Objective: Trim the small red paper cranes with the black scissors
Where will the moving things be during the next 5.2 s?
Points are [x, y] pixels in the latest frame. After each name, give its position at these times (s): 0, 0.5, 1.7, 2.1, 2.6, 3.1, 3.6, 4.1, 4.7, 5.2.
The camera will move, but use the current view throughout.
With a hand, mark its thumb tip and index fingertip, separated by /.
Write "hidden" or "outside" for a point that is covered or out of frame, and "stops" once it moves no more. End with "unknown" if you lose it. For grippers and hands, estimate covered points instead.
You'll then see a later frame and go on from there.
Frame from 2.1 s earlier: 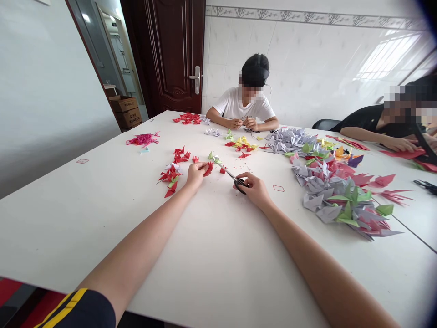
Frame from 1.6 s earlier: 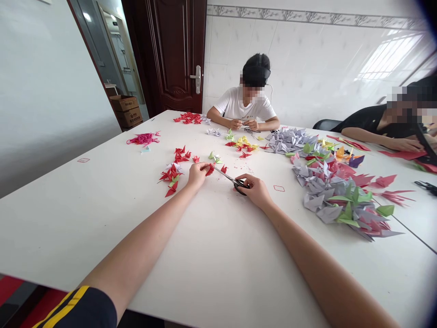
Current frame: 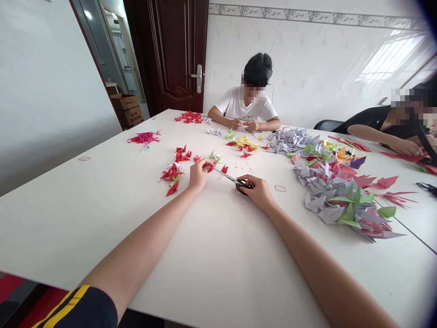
black-handled scissors: [235, 180] [235, 180] [234, 179] [234, 179] [236, 177] [236, 179] [236, 179] [235, 178] [243, 173] [237, 179]
right hand: [240, 188]/[237, 181] [241, 187]/[238, 179] [238, 186]/[236, 179] [240, 186]/[238, 178] [243, 185]/[241, 176] [241, 187]/[238, 179] [242, 186]/[239, 179] [243, 185]/[240, 178] [247, 182]/[247, 173] [243, 187]/[241, 178]

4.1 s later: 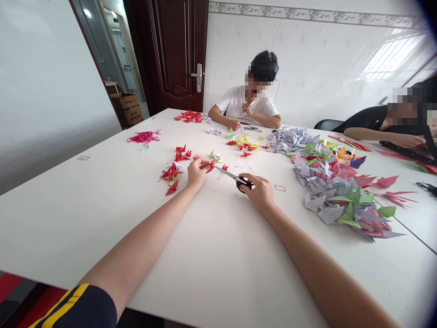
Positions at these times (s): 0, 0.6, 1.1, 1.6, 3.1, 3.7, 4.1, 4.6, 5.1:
black-handled scissors: [235, 178] [243, 173] [237, 178] [234, 179] [229, 179] [229, 179] [232, 178] stops
small red paper crane: [210, 166] [211, 165] [213, 165] [215, 168] [217, 173] [217, 173] [211, 166] stops
left hand: [211, 167]/[211, 164] [211, 166]/[210, 164] [213, 166]/[210, 162] [216, 168]/[212, 162] [222, 173]/[218, 165] [222, 173]/[218, 164] [214, 167]/[210, 164] stops
right hand: [242, 184]/[239, 178] [247, 181]/[247, 173] [243, 186]/[240, 177] [241, 187]/[238, 178] [233, 190]/[234, 181] [233, 190]/[234, 181] [237, 188]/[237, 180] stops

